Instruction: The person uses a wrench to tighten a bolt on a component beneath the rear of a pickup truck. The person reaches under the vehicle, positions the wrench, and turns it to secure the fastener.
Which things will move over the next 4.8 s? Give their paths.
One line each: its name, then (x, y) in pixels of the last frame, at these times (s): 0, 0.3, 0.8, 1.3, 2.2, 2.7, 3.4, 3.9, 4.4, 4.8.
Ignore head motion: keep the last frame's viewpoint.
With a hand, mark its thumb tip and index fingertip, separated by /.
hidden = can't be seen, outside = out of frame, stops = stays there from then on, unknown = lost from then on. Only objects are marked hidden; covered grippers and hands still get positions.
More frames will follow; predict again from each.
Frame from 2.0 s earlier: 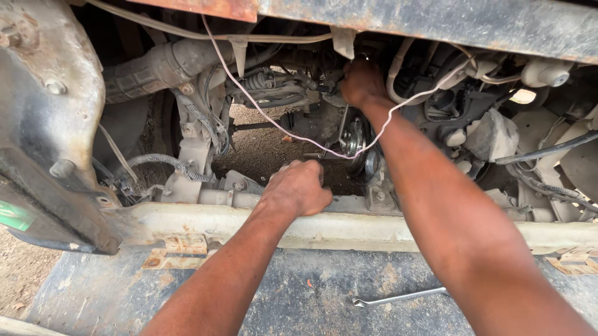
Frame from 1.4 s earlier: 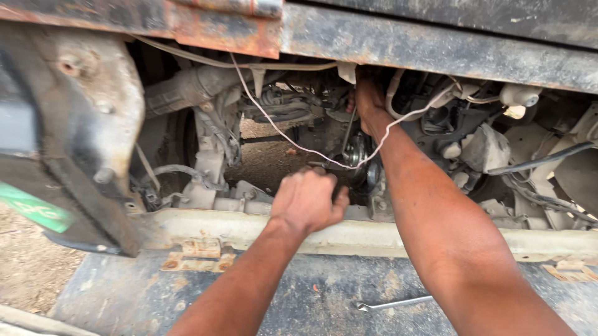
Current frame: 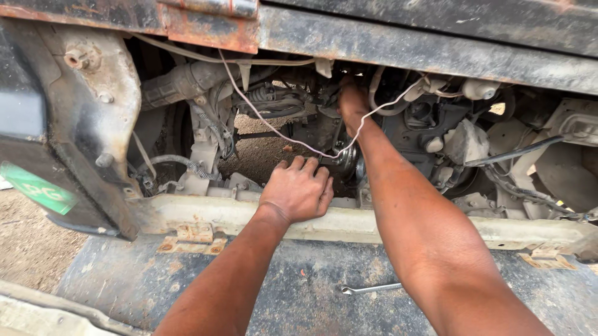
left hand: (328, 184)/(316, 179) (337, 195)/(318, 189) (384, 220)/(383, 184) (382, 216)/(372, 184) (388, 214)/(365, 200) (391, 214)/(368, 201) (390, 213)/(364, 207) (380, 215)/(363, 207) (384, 210)/(364, 202) (376, 208)/(363, 202)
right hand: (344, 80)/(338, 91) (345, 87)/(339, 101) (345, 83)/(338, 92) (351, 100)/(346, 104) (339, 117)/(343, 111) (334, 101)/(339, 92) (331, 96)/(337, 87) (335, 85)/(341, 85) (332, 71)/(332, 81) (339, 72)/(334, 82)

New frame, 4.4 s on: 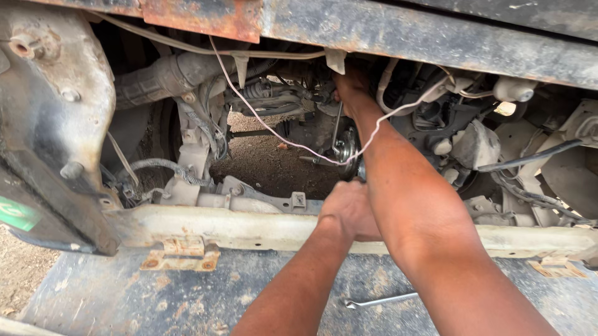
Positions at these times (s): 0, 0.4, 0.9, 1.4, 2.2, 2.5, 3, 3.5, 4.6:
long offset ring wrench: (339, 117) (339, 120) (340, 128) (343, 120) (348, 104) (345, 110) (333, 127) stops
left hand: (394, 220)/(371, 210) (385, 217)/(371, 210) (383, 216)/(368, 212) (382, 217)/(371, 212) (387, 225)/(367, 217) (398, 228)/(368, 217) (399, 225)/(371, 219) (388, 227)/(369, 215) (382, 223)/(359, 218)
right hand: (335, 66)/(335, 77) (343, 68)/(337, 77) (347, 71)/(345, 79) (344, 76)/(343, 76) (335, 96)/(335, 95) (343, 118)/(344, 107) (335, 110)/(339, 100) (327, 86)/(335, 74) (344, 60)/(337, 70)

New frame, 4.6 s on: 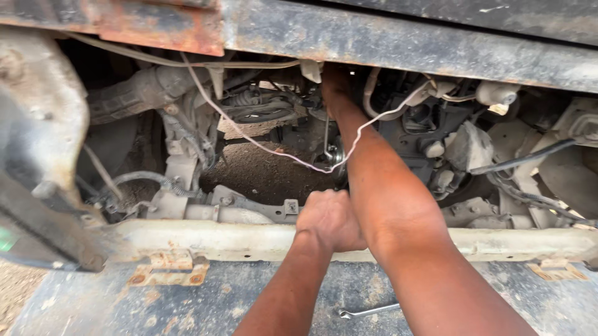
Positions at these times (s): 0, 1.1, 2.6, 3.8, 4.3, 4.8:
long offset ring wrench: (327, 127) (327, 128) (332, 136) (310, 117) (324, 125) (321, 128)
left hand: (371, 228)/(348, 222) (364, 223)/(349, 214) (371, 232)/(352, 211) (384, 236)/(348, 224) (380, 238)/(351, 223) (376, 237)/(353, 222)
right hand: (332, 61)/(326, 72) (328, 67)/(327, 72) (338, 75)/(331, 95) (325, 93)/(329, 88) (326, 95)/(331, 99) (327, 106)/(337, 99)

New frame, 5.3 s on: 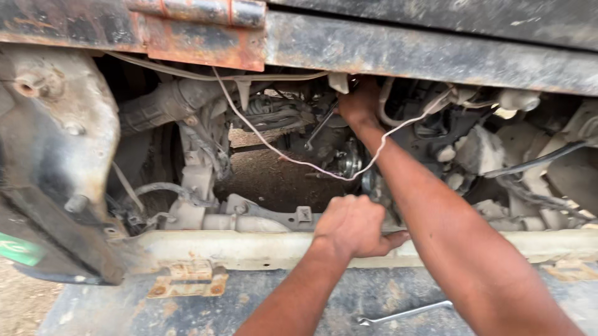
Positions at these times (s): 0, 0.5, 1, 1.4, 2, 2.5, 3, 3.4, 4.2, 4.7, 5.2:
long offset ring wrench: (325, 121) (331, 136) (337, 137) (338, 131) (339, 137) (344, 140) (343, 133) (341, 143) (342, 145) hidden hidden
left hand: (408, 240)/(369, 230) (414, 242)/(369, 234) (406, 239)/(369, 233) (407, 239)/(367, 238) (405, 239)/(367, 235) (407, 245)/(369, 235) (396, 241)/(369, 224) (387, 235)/(371, 207) (379, 235)/(362, 237) (384, 234)/(371, 228) (384, 233)/(372, 228)
right hand: (339, 100)/(346, 89) (339, 108)/(344, 107) (331, 102)/(336, 93) (333, 96)/(342, 81) (339, 104)/(343, 95) (344, 98)/(348, 101) (347, 85)/(343, 98) (350, 90)/(350, 99) (352, 84)/(357, 92) (349, 86)/(353, 94) (351, 91)/(356, 95)

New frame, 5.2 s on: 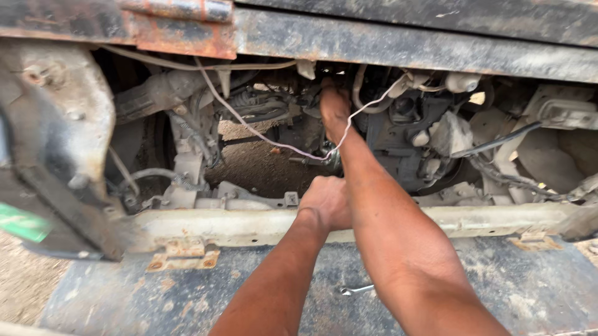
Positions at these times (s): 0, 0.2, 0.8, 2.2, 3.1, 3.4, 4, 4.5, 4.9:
long offset ring wrench: hidden hidden (326, 111) (333, 107) (328, 108) (329, 106) (328, 111) (347, 122) (545, 245)
locking pliers: (306, 161) (306, 161) (306, 161) (320, 146) (312, 168) (312, 180) (292, 174) (317, 147) (368, 179)
left hand: (360, 207)/(350, 204) (360, 202)/(353, 194) (369, 211)/(348, 200) (315, 154)/(322, 136) (323, 144)/(324, 148) (322, 174)/(319, 170) (307, 159)/(305, 159) (305, 145)/(317, 124) (361, 190)/(367, 183)
right hand: (329, 81)/(335, 86) (333, 83)/(332, 90) (316, 104)/(324, 100) (338, 101)/(339, 111) (337, 100)/(341, 97) (340, 101)/(346, 89) (334, 101)/(341, 89) (332, 119)/(333, 113) (417, 181)/(410, 170)

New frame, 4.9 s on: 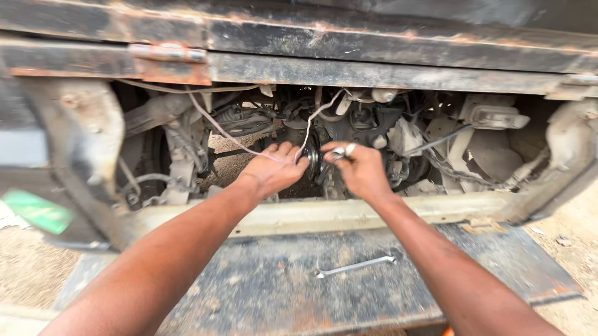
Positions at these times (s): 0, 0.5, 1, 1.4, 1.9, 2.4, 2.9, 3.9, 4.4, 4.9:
long offset ring wrench: (332, 170) (499, 305) (515, 323) (434, 305) (523, 332) (462, 243) (410, 279) stops
locking pliers: (297, 161) (418, 191) (441, 154) (387, 158) (359, 210) (349, 237) (337, 253) stops
thin pink wire: (276, 160) (276, 160) (276, 160) (276, 160) (276, 160) (276, 160) (276, 160) (231, 153) (242, 152) (253, 102)
left hand: (291, 170)/(296, 163) (401, 193)/(424, 183) (429, 152)/(451, 139) (378, 136)/(386, 115) (337, 232)/(342, 202) (321, 251)/(324, 239) (329, 208)/(319, 197) (156, 118)/(181, 125) (159, 112)/(184, 117) (154, 74)/(182, 88)
right hand: (330, 157)/(324, 148) (416, 176)/(417, 176) (392, 184)/(391, 162) (366, 192)/(359, 198) (409, 204)/(418, 220) (399, 222)/(383, 219) (364, 227)/(359, 224) (237, 152)/(240, 148) (242, 152)/(246, 151) (275, 100)/(276, 101)

